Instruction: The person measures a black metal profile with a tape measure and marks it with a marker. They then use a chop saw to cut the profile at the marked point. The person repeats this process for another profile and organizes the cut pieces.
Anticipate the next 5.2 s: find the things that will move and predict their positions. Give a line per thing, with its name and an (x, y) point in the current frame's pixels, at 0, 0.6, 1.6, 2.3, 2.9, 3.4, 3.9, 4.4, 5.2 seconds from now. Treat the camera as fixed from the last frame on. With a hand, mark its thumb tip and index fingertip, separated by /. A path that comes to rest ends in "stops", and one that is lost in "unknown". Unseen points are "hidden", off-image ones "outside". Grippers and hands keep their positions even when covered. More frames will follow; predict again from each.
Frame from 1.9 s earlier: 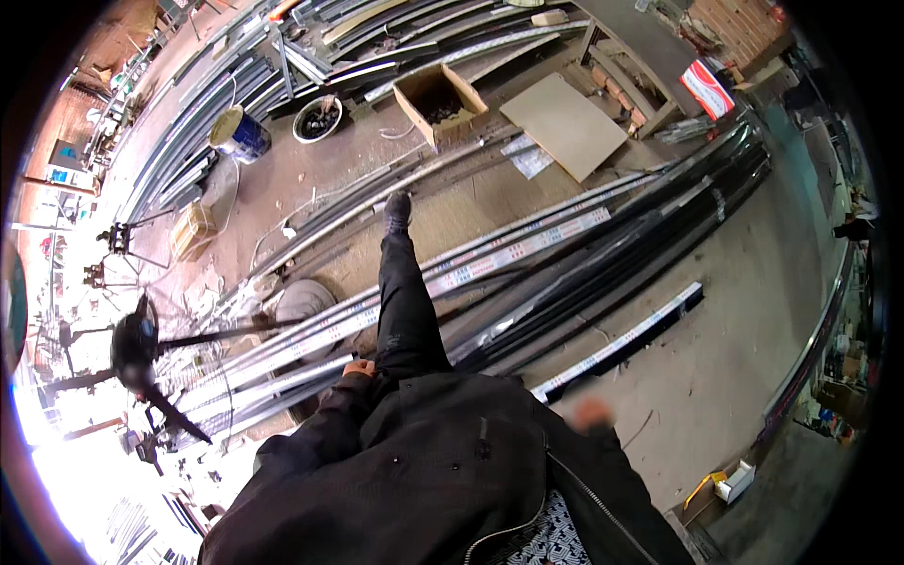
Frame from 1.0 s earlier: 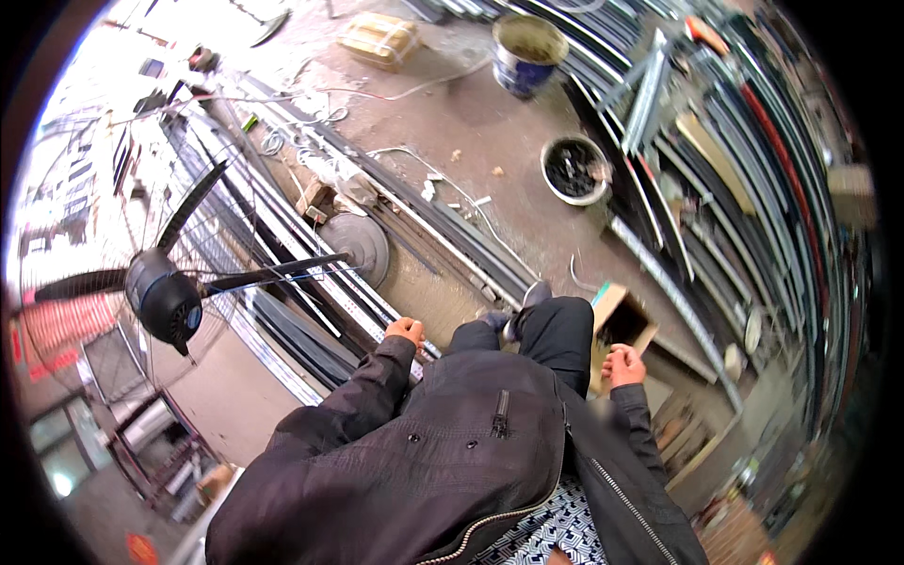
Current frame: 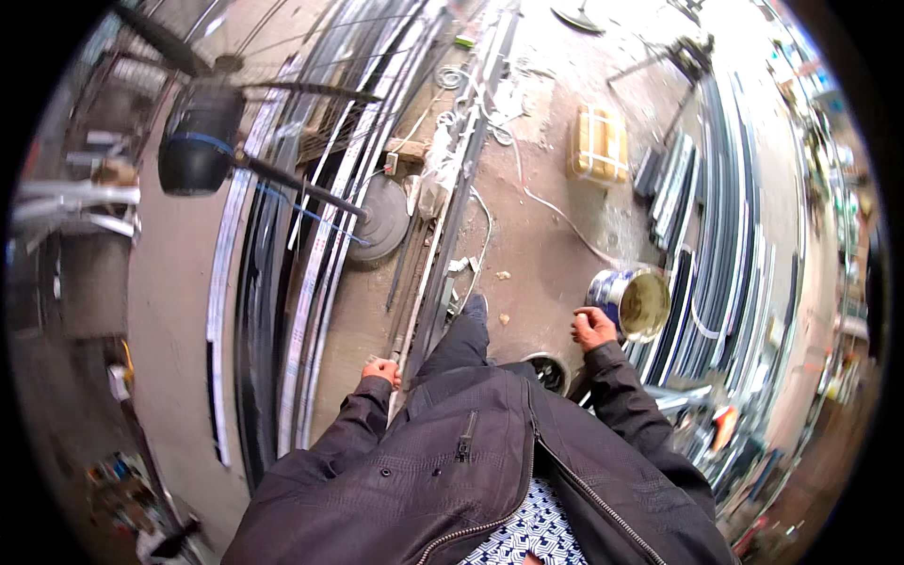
black pedestal fan: (275, 175) (275, 175) (355, 215) (354, 211) (366, 219) (373, 215) (377, 211) (366, 210) (357, 205)
left hand: (394, 358)/(395, 362) (421, 342)/(427, 344) (418, 264)/(412, 265) (418, 253)/(412, 255) (343, 190)/(334, 201) (337, 182)/(343, 187) (345, 180)/(349, 185) (418, 269)/(406, 272) (427, 271)/(411, 271)
right hand: (578, 315)/(575, 313) (476, 214)/(477, 215) (328, 200)/(334, 197) (331, 205)/(336, 203) (336, 214)/(337, 212) (342, 213)/(345, 208) (345, 209)/(349, 205) (348, 204)/(354, 204) (349, 192)/(355, 191)

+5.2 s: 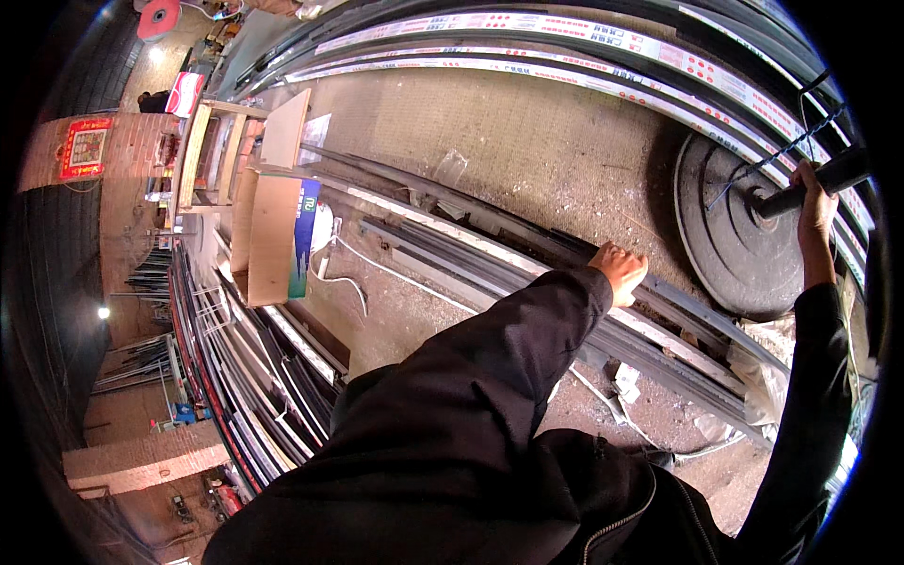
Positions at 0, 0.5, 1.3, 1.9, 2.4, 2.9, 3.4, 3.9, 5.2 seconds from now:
black pedestal fan: (826, 177) (832, 174) (846, 241) hidden hidden hidden hidden hidden hidden
thin gray metal strip: (664, 292) (680, 322) (675, 329) (693, 337) (727, 362) stops
left hand: (629, 298)/(635, 262) (636, 327)/(624, 294) (645, 311)/(624, 284) (644, 307)/(624, 288) (778, 313)/(786, 273) unknown
right hand: (801, 160)/(801, 174) (796, 161)/(797, 173) (790, 205)/(790, 211) (788, 226)/(785, 234) (783, 232)/(785, 245) (789, 219)/(789, 232) (781, 217)/(780, 229) (774, 228)/(778, 228) (814, 214)/(837, 224)

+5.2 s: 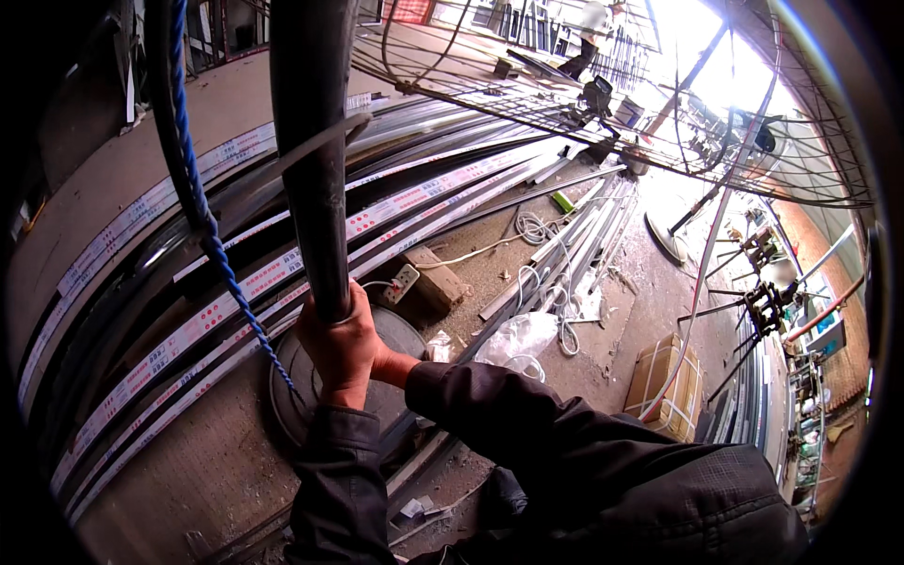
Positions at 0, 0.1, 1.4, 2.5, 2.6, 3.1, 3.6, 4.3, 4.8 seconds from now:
black pedestal fan: (314, 155) (322, 162) (96, 233) stops
bundle of long profiles with white printed film: (282, 282) (282, 282) (282, 282) (282, 282) (282, 282) (282, 282) (282, 282) (232, 373) (253, 355)
left hand: (349, 277)/(343, 293) (354, 276)/(347, 291) outside unknown
right hand: (321, 313)/(342, 282) (325, 311)/(348, 278) outside (95, 413)/(111, 417) (91, 414)/(105, 421) unknown

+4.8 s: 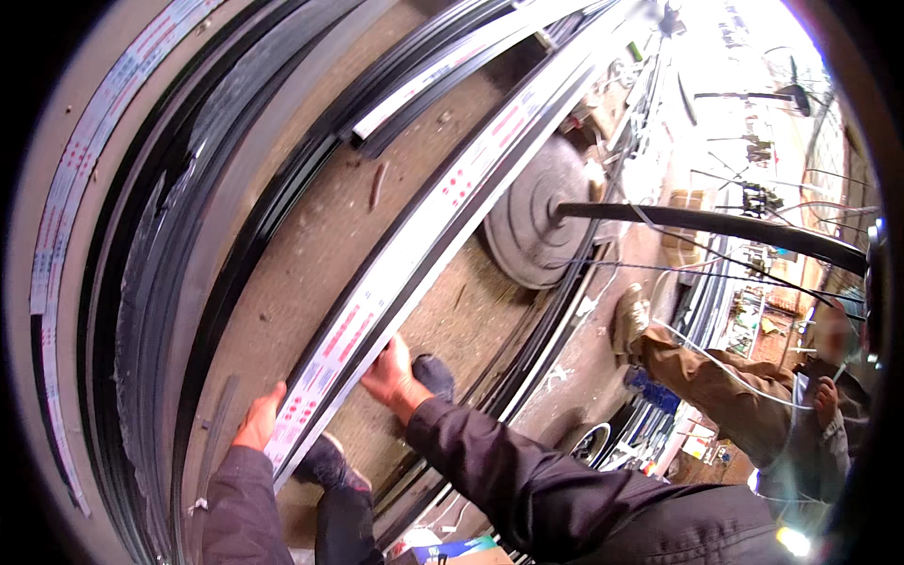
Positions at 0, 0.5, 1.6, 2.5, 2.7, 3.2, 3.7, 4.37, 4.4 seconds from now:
bundle of long profiles with white printed film: (452, 198) (487, 219) (482, 260) (475, 271) (464, 296) (429, 338) (418, 343) (494, 228) (494, 223)
short black profiles with white film: (459, 64) (459, 64) (459, 64) (531, 101) (539, 108) (557, 79) stops
long black metal profile: (304, 162) (304, 162) (304, 162) (304, 162) (304, 162) (267, 245) (277, 261) (351, 139) (351, 139)
left hand: (277, 381)/(291, 399) (315, 403)/(322, 415) (347, 407)/(347, 420) (341, 410)/(344, 420) (342, 406)/(345, 415) (339, 405)/(343, 413) (303, 401)/(306, 396) (316, 408)/(319, 413) (317, 409)/(321, 414)
right hand: (384, 320)/(357, 316) (411, 340)/(385, 340) (485, 308)/(487, 302) (456, 177)/(470, 187) (476, 189)/(497, 180) (281, 231)/(257, 207) (293, 242)/(285, 220) (382, 314)/(404, 314) (382, 315)/(405, 315)

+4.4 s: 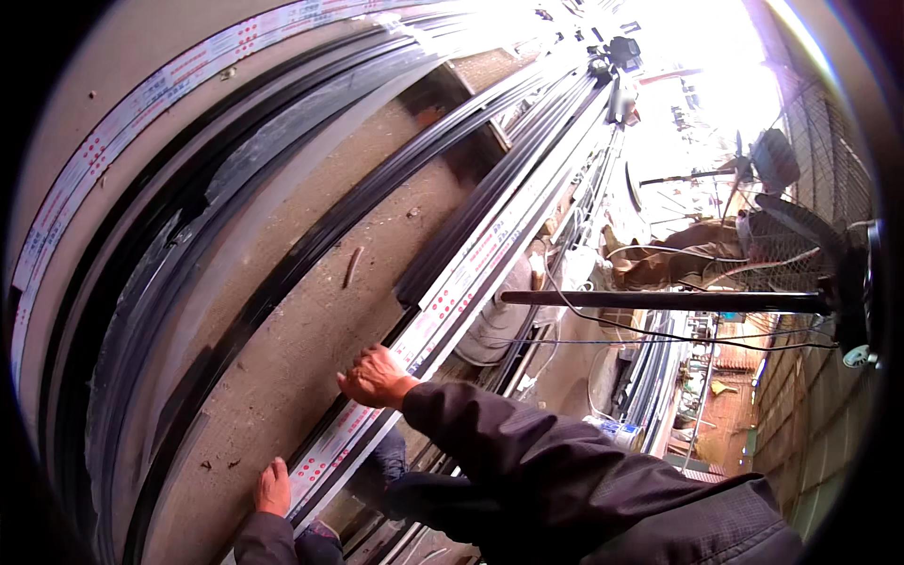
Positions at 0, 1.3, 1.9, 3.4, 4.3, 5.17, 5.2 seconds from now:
bundle of long profiles with white printed film: (445, 308) (472, 265) stops
left hand: (281, 463)/(283, 470) outside outside unknown
right hand: (346, 381)/(366, 383) (543, 532)/(523, 512) (601, 506)/(581, 496) outside (618, 560)/(574, 545) (608, 544)/(573, 543) (603, 542)/(567, 540)

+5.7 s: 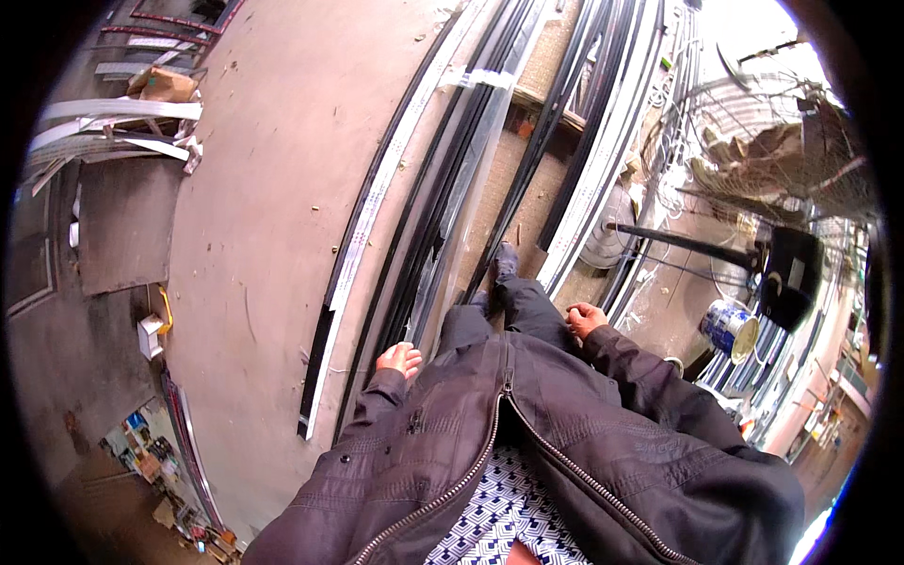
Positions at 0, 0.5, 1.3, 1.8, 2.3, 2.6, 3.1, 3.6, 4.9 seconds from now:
left hand: (404, 340)/(411, 343) (385, 308)/(390, 313) (275, 220)/(286, 227) (259, 175)/(266, 180) (234, 75)/(242, 83) outside unknown
right hand: (570, 310)/(566, 310) (576, 273)/(571, 276) (416, 142)/(419, 147) (421, 121)/(426, 127) (364, 17)/(369, 24) outside outside outside outside

